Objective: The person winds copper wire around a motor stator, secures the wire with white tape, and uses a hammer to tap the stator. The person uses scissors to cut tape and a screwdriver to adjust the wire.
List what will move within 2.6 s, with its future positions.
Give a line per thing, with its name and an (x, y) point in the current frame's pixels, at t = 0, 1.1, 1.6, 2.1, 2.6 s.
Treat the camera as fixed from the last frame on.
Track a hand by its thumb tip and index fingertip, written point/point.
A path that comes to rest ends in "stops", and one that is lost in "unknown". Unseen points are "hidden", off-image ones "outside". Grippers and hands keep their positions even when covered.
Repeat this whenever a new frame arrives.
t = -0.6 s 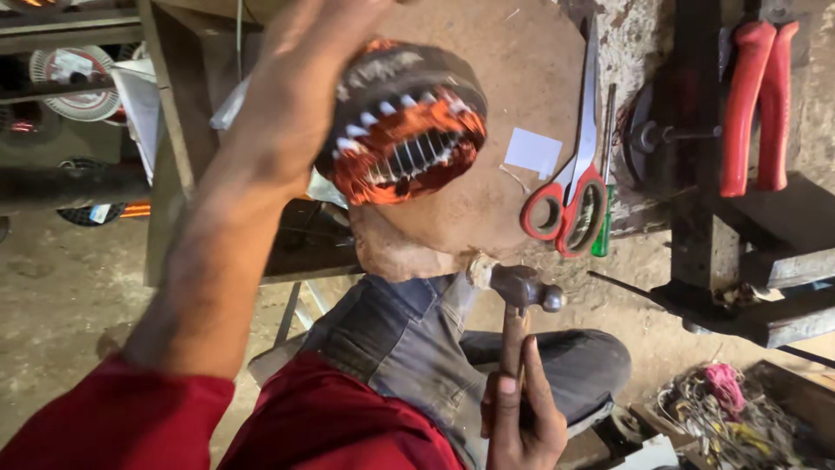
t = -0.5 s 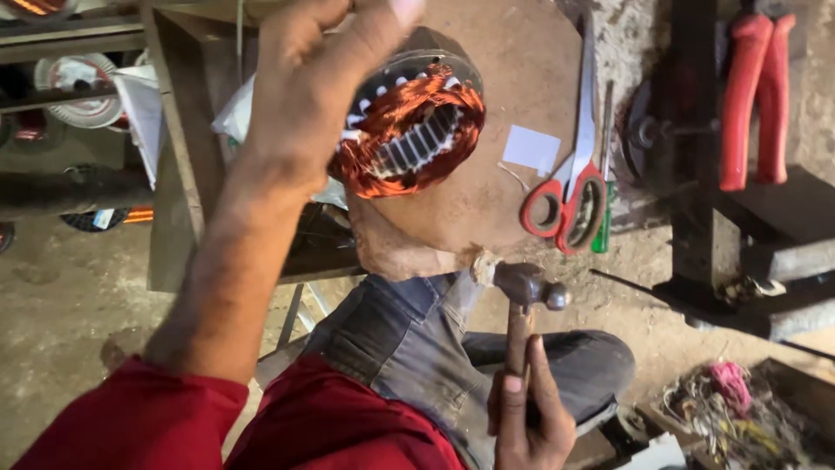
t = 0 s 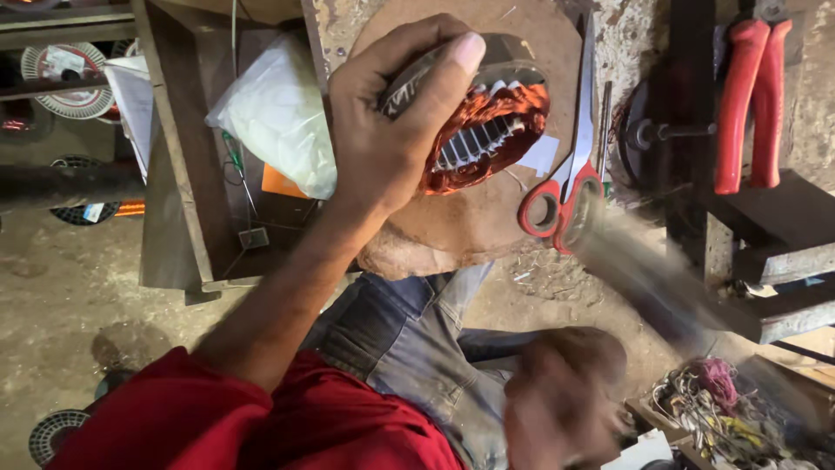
copper-wound motor stator: (467, 115) (404, 112) (426, 104) (420, 95) (417, 105)
ball-peen hammer with wooden handle: (626, 320) (526, 302) (528, 280) (530, 249) (516, 287)
left hand: (463, 62)/(469, 41) (389, 41)/(397, 28) (393, 41)/(416, 17) (387, 29)/(400, 15) (383, 53)/(407, 26)
right hand: (547, 327)/(589, 292) (510, 354)/(539, 315) (559, 348)/(607, 309) (486, 312)/(510, 268) (505, 345)/(529, 302)

